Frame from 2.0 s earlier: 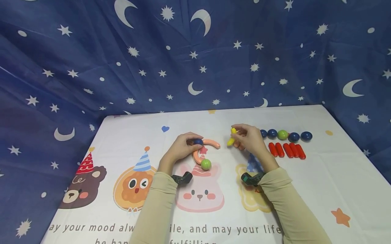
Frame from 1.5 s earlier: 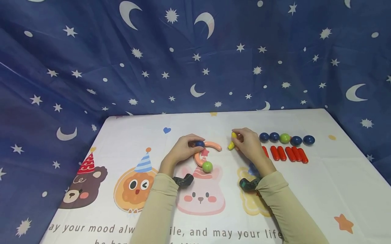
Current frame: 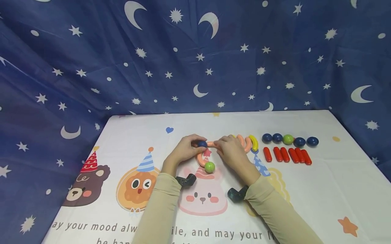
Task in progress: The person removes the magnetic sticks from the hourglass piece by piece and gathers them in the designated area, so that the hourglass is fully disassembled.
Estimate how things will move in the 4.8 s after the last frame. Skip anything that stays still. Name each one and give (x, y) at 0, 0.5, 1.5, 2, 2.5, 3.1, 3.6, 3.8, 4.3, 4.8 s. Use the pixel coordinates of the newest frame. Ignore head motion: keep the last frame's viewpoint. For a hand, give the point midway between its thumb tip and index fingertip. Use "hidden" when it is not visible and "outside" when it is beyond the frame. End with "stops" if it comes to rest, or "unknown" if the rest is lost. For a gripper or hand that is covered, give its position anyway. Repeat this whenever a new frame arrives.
pink curved magnetic stick: (211, 144) (216, 138) (225, 146) (225, 141) (225, 143) (228, 142) stops
green magnetic ball: (210, 167) (210, 167) (210, 167) (210, 167) (210, 167) (209, 166) (210, 166) (209, 169) (253, 141) (319, 143)
right hand: (215, 147) (219, 138) (225, 136) (223, 141) (222, 144) (208, 167) (207, 167) (207, 171) (252, 143) (317, 140)

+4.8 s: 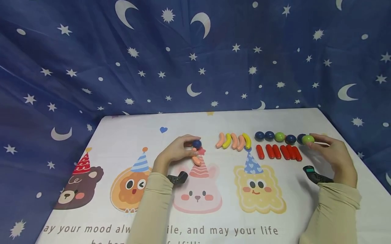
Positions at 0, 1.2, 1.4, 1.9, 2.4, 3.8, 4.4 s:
green magnetic ball: (308, 140) (301, 145) stops
pink curved magnetic stick: (195, 160) (196, 160) (196, 159) (195, 156) (197, 155) (216, 139) (216, 139)
right hand: (307, 137) (306, 133) (273, 123) (197, 163) (199, 162) (215, 131) (215, 132)

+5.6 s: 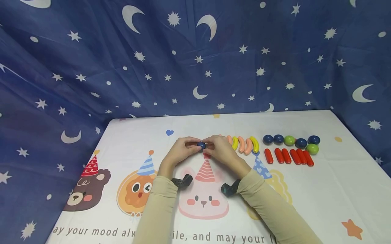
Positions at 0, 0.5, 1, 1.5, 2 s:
dark blue magnetic ball: (202, 146) (203, 146) (205, 145) (249, 136) (293, 126)
right hand: (202, 146) (201, 147) (204, 145) (249, 137) (292, 127)

